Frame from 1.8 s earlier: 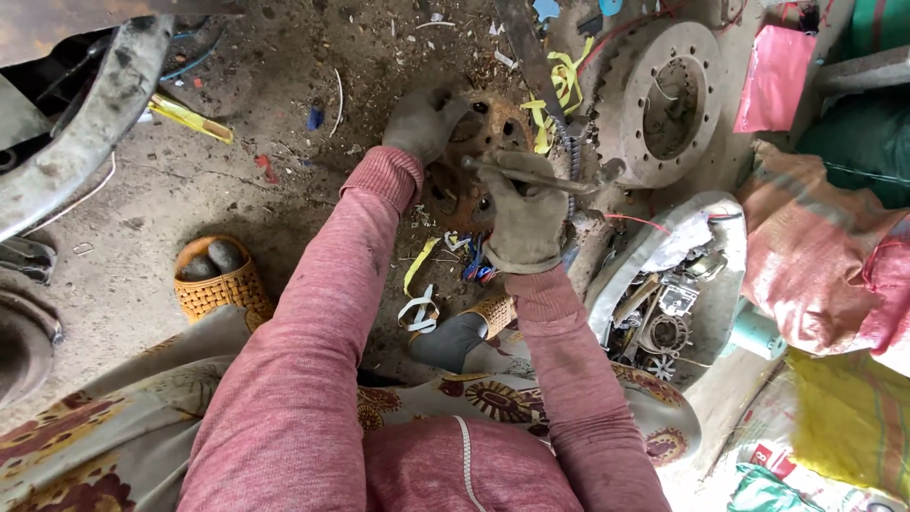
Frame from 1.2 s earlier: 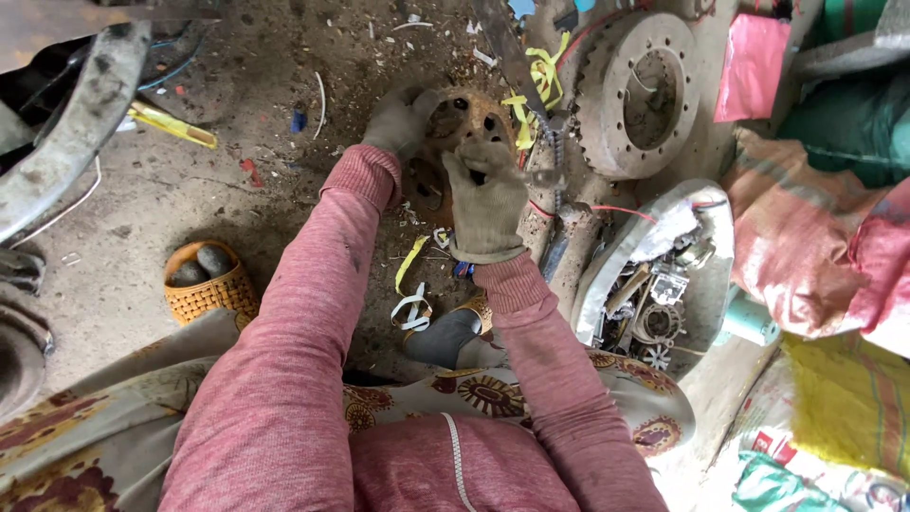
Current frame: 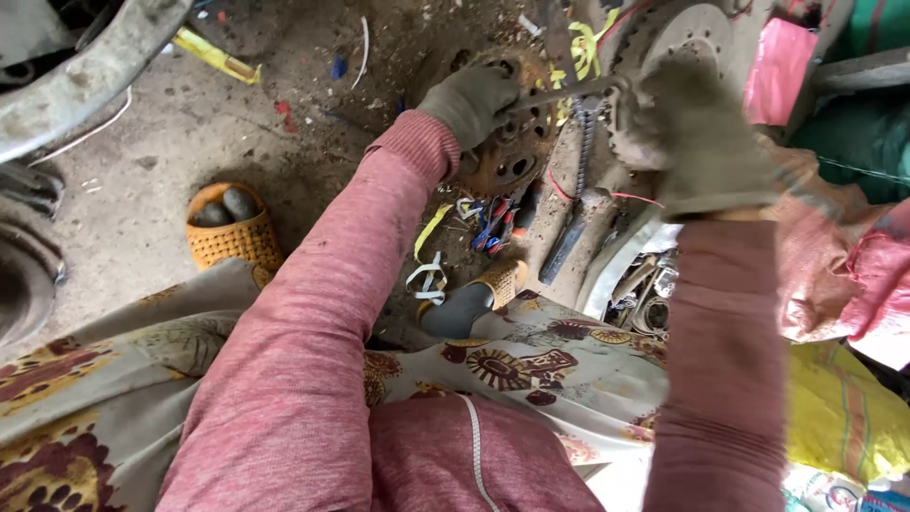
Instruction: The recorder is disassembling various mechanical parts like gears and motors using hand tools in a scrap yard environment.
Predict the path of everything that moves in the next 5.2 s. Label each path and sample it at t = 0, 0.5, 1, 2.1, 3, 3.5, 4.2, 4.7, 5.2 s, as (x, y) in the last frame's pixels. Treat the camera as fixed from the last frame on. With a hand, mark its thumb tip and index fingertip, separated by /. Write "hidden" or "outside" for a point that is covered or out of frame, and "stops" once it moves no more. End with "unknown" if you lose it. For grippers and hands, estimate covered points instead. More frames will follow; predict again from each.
rusty toothed sprocket: (505, 125) (516, 132) (531, 131) (521, 114) (370, 305) (370, 305) (370, 305) (370, 305) (460, 185)
L-shaped socket wrench: (562, 94) (553, 138) (562, 151) (555, 159) (431, 89) (344, 39) outside outside (1, 131)
large combination wrench: hidden hidden hidden hidden hidden hidden outside outside (166, 217)
left hand: (500, 121)/(507, 116) (484, 100)/(504, 84) (498, 101)/(489, 108) (499, 94)/(496, 109) outside outside outside outside (198, 316)/(223, 285)
right hand: (634, 95)/(625, 94) (571, 178)/(568, 139) (569, 165)/(564, 157) (572, 175)/(563, 156) (570, 116)/(565, 83) (302, 128)/(286, 105) (232, 95)/(215, 65) (114, 168)/(60, 63) (349, 212)/(320, 163)

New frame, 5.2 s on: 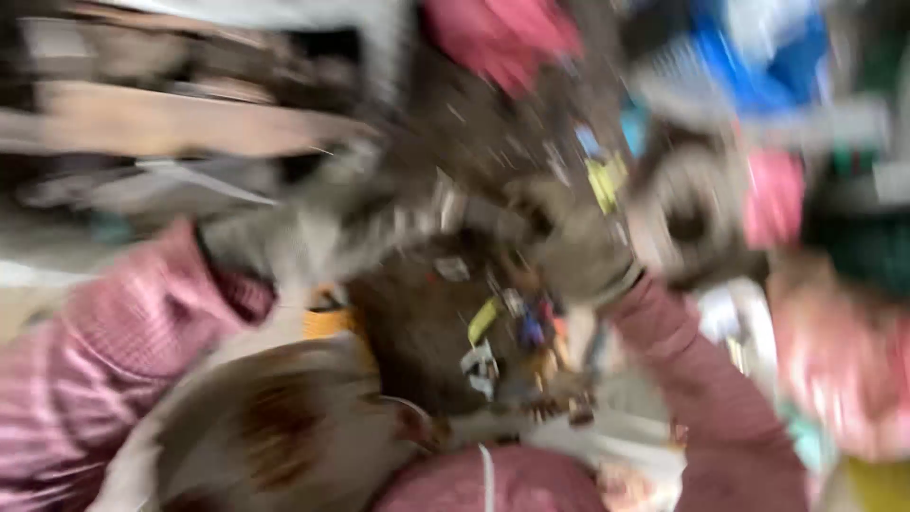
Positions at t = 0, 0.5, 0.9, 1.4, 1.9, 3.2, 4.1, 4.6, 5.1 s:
rusty toothed sprocket: (566, 250) (569, 247) (582, 263) (566, 250) (558, 265) (558, 265) (558, 265) (558, 265) (568, 288)
large combination wrench: (419, 218) (573, 317) (553, 328) (552, 310) (559, 266) (362, 139) (275, 122) stops
small shiny wrench: hidden hidden hidden hidden hidden hidden hidden (709, 267) (571, 346)
left hand: (428, 270)/(421, 271) (529, 222)/(503, 217) (552, 233)/(539, 223) (541, 235)/(528, 219) (298, 226)/(298, 202) (126, 115)/(84, 82) (43, 172)/(55, 119) (657, 294)/(686, 268) (546, 244)/(528, 230)
right hand: (511, 239)/(512, 204) (592, 343)/(580, 351) (579, 347)/(573, 352) (581, 328)/(577, 322) (575, 306)/(563, 296) (347, 172)/(354, 174) (340, 200)/(327, 166) (687, 305)/(663, 273) (577, 366)/(571, 367)

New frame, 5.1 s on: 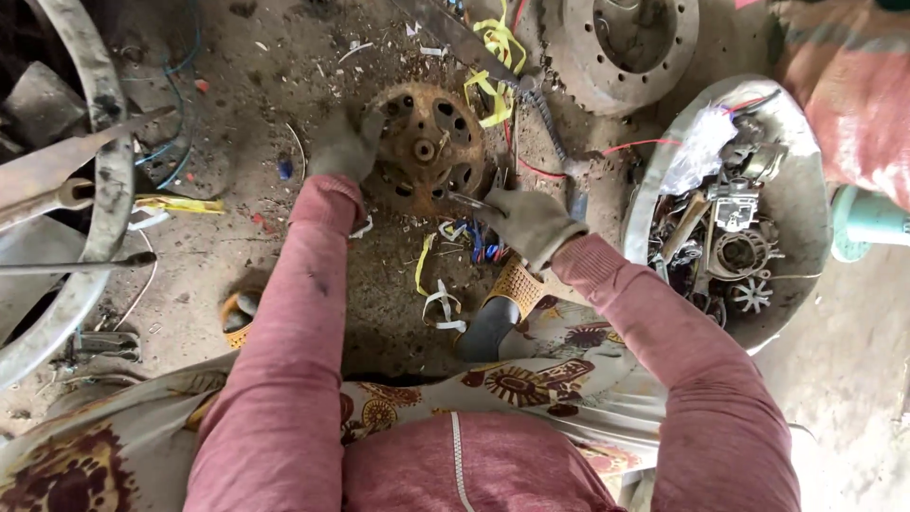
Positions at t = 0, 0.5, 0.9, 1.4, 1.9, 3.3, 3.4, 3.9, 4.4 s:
rusty toothed sprocket: (424, 148) (426, 155) (426, 163) (434, 176) (434, 182) (431, 178) (430, 176) (436, 171) (437, 167)
small shiny wrench: (469, 202) (457, 198) (453, 205) (456, 209) (456, 210) (437, 213) (435, 211) (447, 207) (440, 209)
left hand: (376, 114)/(356, 109) (386, 119)/(374, 116) (392, 124)/(373, 118) (443, 162)/(468, 131) (464, 183)/(465, 121) (461, 126)/(420, 138) (460, 124)/(418, 137) (461, 114)/(426, 127) (455, 105)/(431, 121)
right hand: (482, 221)/(485, 221) (476, 216)/(469, 209) (463, 215)/(464, 212) (465, 209)/(464, 204) (465, 219)/(470, 219) (445, 223)/(458, 229) (443, 222)/(456, 231) (454, 211)/(482, 214) (471, 220)/(477, 210)

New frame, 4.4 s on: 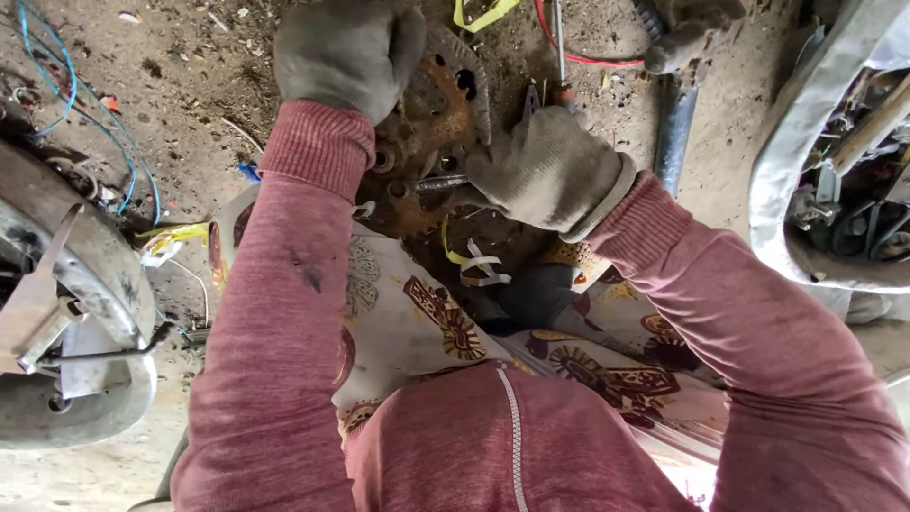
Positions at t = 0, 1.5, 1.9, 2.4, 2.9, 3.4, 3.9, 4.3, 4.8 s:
rusty toothed sprocket: (401, 149) hidden (384, 133) (390, 156) (382, 163) (405, 169) (400, 170) (401, 133) (388, 145)
small shiny wrench: (441, 182) hidden hidden hidden hidden hidden (462, 203) (486, 170) (459, 186)
right hand: (489, 188)/(499, 165) (525, 185)/(501, 151) (516, 211)/(494, 191) (463, 214)/(460, 176) (525, 319)/(532, 298) (491, 242)/(506, 227) (498, 232)/(497, 197) (517, 197)/(517, 173) (477, 208)/(499, 197)

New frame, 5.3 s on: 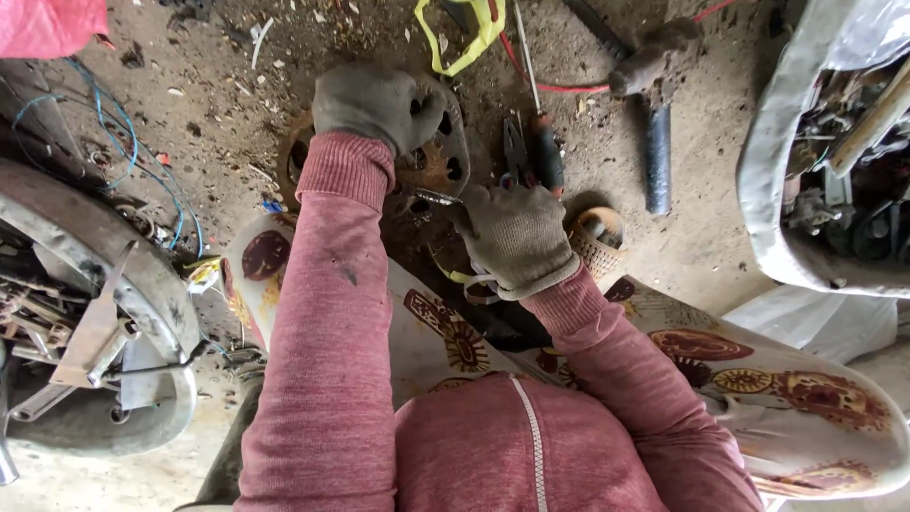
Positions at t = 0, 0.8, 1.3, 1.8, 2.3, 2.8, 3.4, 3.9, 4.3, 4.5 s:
rusty toothed sprocket: (373, 168) (398, 191) (375, 213) (378, 231) (321, 220) (352, 229) (377, 206) (370, 214) (380, 210) (377, 194)
small shiny wrench: (438, 198) (445, 216) (440, 204) (441, 209) (413, 164) (417, 173) (427, 198) (418, 198) (591, 141) (555, 170)
left hand: (445, 102)/(397, 125) (436, 111)/(394, 62) (363, 182)/(335, 153) (342, 208)/(334, 187) (275, 233)/(275, 216) (303, 227)/(302, 220) (314, 198)/(318, 197) (308, 203)/(315, 199) (325, 204)/(321, 188) (314, 184)/(302, 179)
right hand: (445, 213)/(474, 212) (448, 242)/(474, 226) (470, 220)/(469, 196) (463, 224)/(466, 196) (438, 187)/(484, 166) (458, 185)/(471, 155) (445, 245)/(443, 221) (441, 239)/(443, 216) (571, 163)/(581, 158) (635, 159)/(669, 159)

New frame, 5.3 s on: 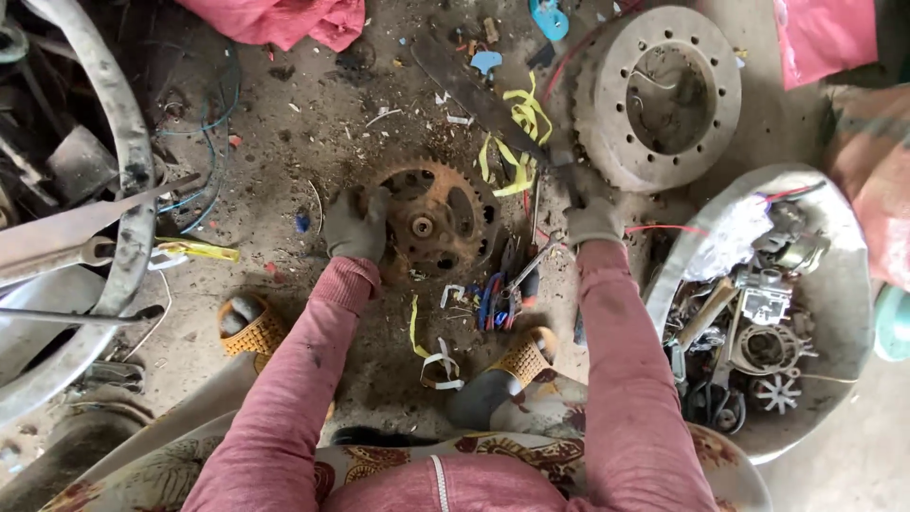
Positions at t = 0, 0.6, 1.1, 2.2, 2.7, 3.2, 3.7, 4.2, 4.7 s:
rusty toothed sprocket: (422, 220) (422, 208) (427, 214) (426, 207) (434, 207) (446, 210) (445, 202) (434, 201) (434, 218)
hammer with ribbed metal handle: (574, 192) (464, 236) (475, 250) (506, 262) (477, 277) (426, 265) (473, 247) (504, 259) (553, 286)
left hand: (379, 193)/(360, 190) (381, 180)/(366, 187) (387, 185)/(372, 187) (385, 178)/(372, 174) (374, 180)/(377, 174) (379, 191)/(382, 189) (380, 186)/(386, 192) (369, 185)/(372, 184) (379, 181)/(381, 178)
right hand: (569, 211)/(577, 189) (484, 240)/(491, 239) (486, 249)/(489, 245) (503, 280)/(502, 277) (491, 293)/(499, 292) (454, 282)/(463, 269) (474, 274)/(477, 273) (503, 271)/(505, 270) (535, 288)/(525, 288)

